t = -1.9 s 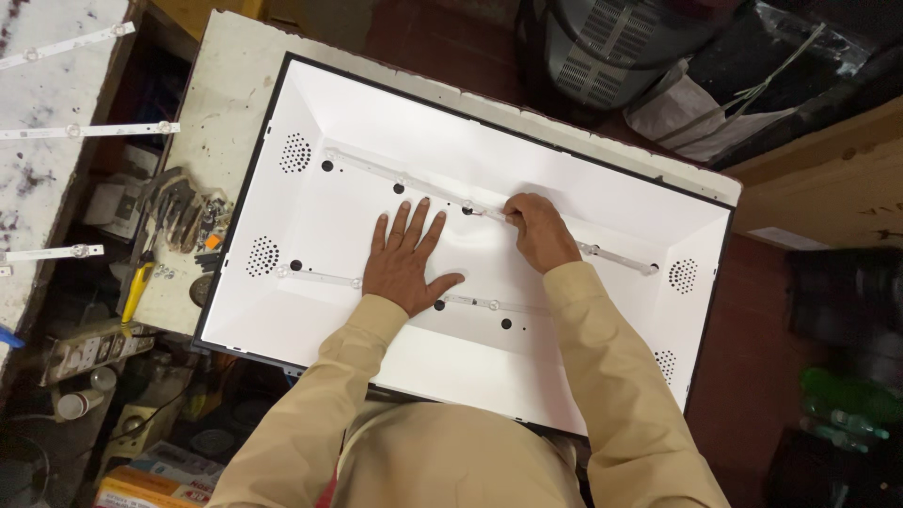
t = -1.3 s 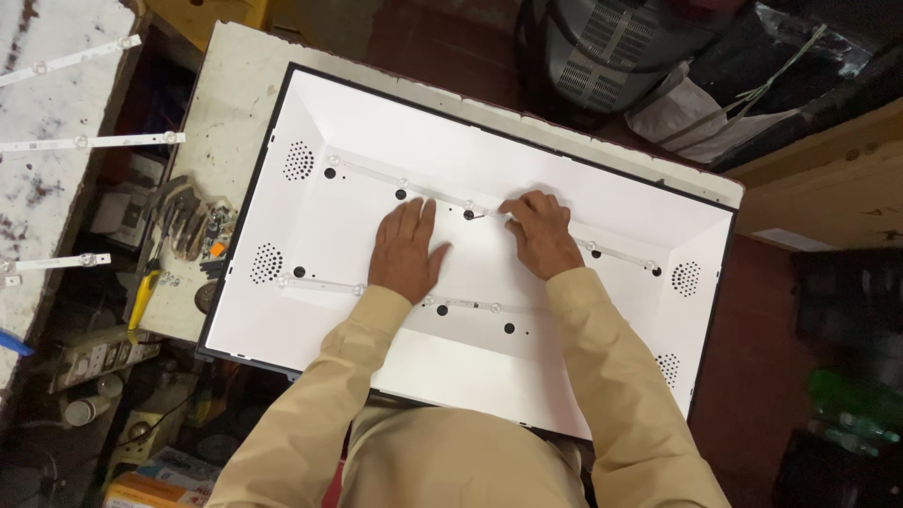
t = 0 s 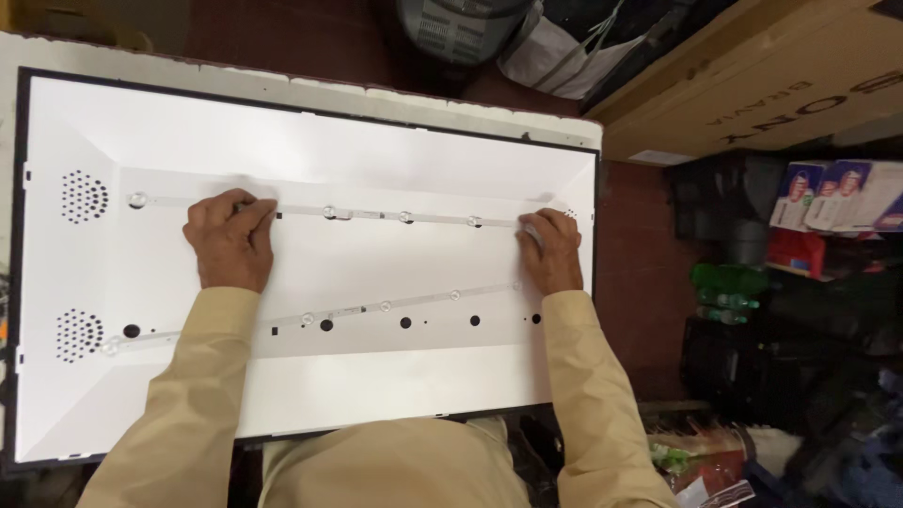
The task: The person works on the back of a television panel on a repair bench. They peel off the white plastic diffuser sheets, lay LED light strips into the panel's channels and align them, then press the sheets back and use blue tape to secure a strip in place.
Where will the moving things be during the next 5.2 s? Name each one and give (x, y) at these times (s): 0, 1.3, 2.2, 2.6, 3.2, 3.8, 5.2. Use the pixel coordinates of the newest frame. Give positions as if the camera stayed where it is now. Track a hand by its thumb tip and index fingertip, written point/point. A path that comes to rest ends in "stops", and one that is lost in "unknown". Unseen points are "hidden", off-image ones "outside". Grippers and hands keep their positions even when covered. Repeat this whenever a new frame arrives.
white LED strip: (353, 214) (362, 211) (365, 210) (365, 214) (365, 214) (370, 213) (371, 220)
left hand: (272, 213)/(276, 206) (246, 234)/(257, 226) (221, 225)/(215, 200) (200, 224)/(196, 206) (236, 216)/(205, 208) (227, 213)/(206, 209) (250, 196)/(211, 188)
right hand: (518, 231)/(520, 217) (533, 232)/(553, 200) (534, 238)/(529, 234) (537, 238)/(531, 234) (532, 234)/(531, 225) (526, 224)/(527, 215) (535, 223)/(531, 219)

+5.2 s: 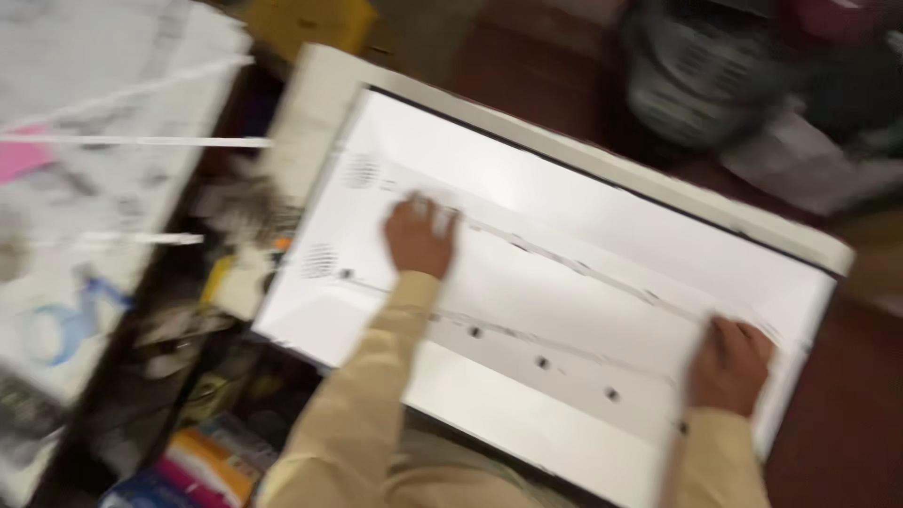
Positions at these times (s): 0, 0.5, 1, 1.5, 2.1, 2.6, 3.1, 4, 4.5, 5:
white LED strip: (552, 257) (554, 254) (522, 231) stops
white LED strip: (497, 330) (497, 330) (497, 330) (495, 337) (494, 350) (483, 357) (473, 363) (163, 443) stops
left hand: (460, 206)/(435, 191) (460, 208)/(434, 194) (449, 241)/(431, 215) (407, 306)/(425, 300) (409, 307)/(426, 307) (408, 310)/(427, 308) (409, 309)/(425, 304) (427, 298)/(430, 288) (145, 328)/(131, 323) (102, 350)/(88, 335)
right hand: (717, 323)/(714, 317) (717, 329)/(715, 323) (651, 360)/(652, 343) (619, 387)/(623, 379) (624, 398)/(625, 391) (622, 400)/(624, 394) (623, 401)/(626, 394) (655, 382)/(663, 379) unknown

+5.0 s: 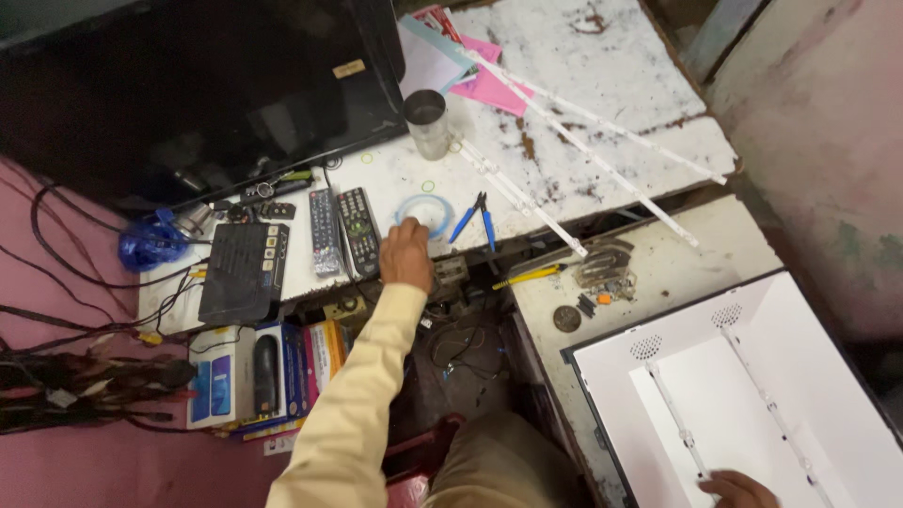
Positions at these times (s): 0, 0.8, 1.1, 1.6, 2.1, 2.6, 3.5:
blue tape roll: (423, 216) (632, 385) (689, 406) (707, 434) (757, 499) outside outside
left hand: (424, 248)/(430, 232) (633, 382)/(638, 379) (689, 440)/(694, 434) (700, 474)/(707, 468) outside outside outside/(622, 499)
right hand: (711, 466)/(718, 452) (663, 375)/(669, 366) (714, 399)/(722, 371) (748, 414)/(740, 407) outside outside (664, 499)/(660, 491)

